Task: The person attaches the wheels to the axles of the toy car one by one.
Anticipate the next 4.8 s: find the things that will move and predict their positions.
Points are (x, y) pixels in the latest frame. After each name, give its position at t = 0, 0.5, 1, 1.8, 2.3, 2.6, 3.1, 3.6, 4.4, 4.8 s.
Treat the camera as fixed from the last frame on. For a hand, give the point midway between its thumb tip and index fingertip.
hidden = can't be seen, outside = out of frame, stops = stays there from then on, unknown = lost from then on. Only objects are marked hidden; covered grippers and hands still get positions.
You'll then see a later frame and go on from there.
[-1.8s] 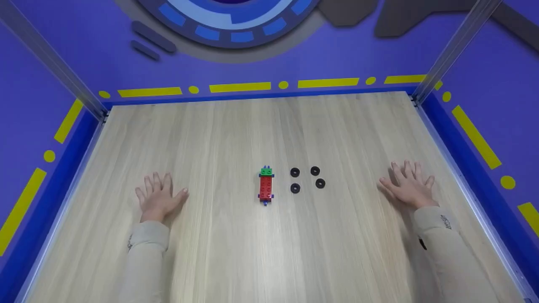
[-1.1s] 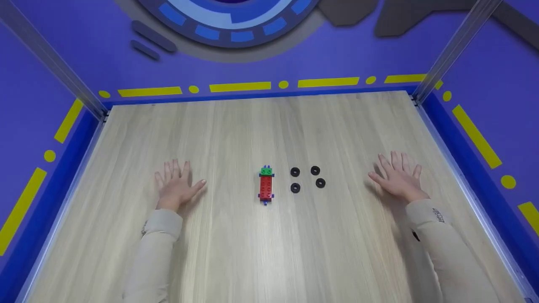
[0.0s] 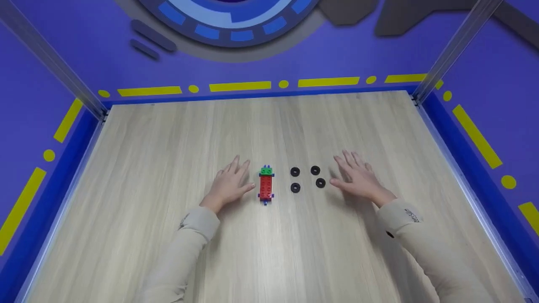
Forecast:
left hand: (254, 175) (269, 176) (273, 176) (275, 178) (274, 178) (272, 179) (266, 177) stops
right hand: (336, 171) (324, 179) (323, 182) (322, 186) (322, 186) (322, 187) (322, 186) (322, 187) (323, 185) (318, 185)

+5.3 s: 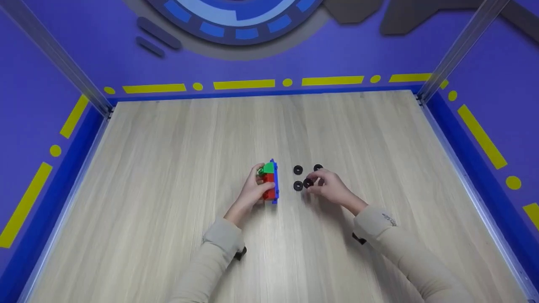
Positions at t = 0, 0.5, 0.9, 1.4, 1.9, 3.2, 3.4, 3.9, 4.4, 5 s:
black toy wheel: (308, 183) (297, 187) (292, 190) (288, 193) (287, 194) (287, 194) (287, 193) (288, 192) stops
right hand: (310, 188) (299, 193) (294, 195) (289, 198) (288, 199) (289, 199) (289, 198) (289, 197) stops

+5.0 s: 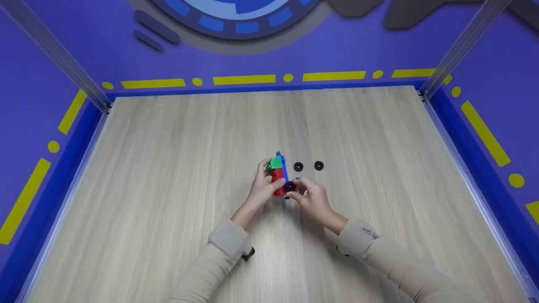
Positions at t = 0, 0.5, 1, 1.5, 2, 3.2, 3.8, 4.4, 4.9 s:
black toy wheel: (290, 187) (289, 185) (288, 185) (288, 186) (288, 187) (288, 192) (284, 195) stops
right hand: (291, 192) (290, 190) (289, 190) (288, 192) (288, 193) (289, 198) (300, 194) (308, 193) (315, 182)

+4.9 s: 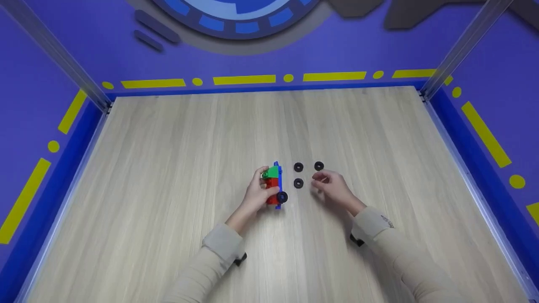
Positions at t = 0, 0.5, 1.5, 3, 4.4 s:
black toy wheel: (319, 166) (319, 166) (319, 166) (320, 170) (304, 176)
right hand: (315, 183) (318, 170) (318, 170) (319, 174) (305, 179)

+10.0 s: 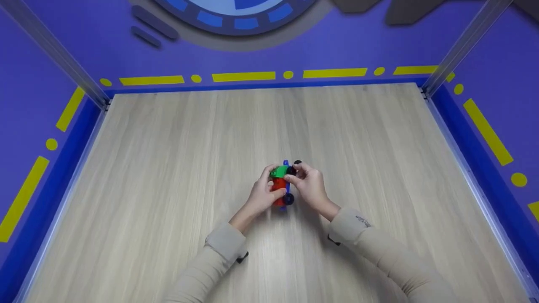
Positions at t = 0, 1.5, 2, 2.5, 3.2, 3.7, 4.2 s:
red, green and blue toy car: (280, 185) (281, 193) stops
black toy wheel: (288, 199) (287, 207) (286, 209) (286, 210) (283, 210) (281, 212) hidden
black toy wheel: (291, 171) (291, 180) (291, 182) (292, 183) (291, 185) (294, 189) hidden
left hand: (287, 180) (287, 186) (287, 189) (287, 190) (283, 190) (284, 194) (286, 198)
right hand: (290, 175) (291, 185) (290, 188) (291, 188) (294, 189) (295, 184) (293, 189)

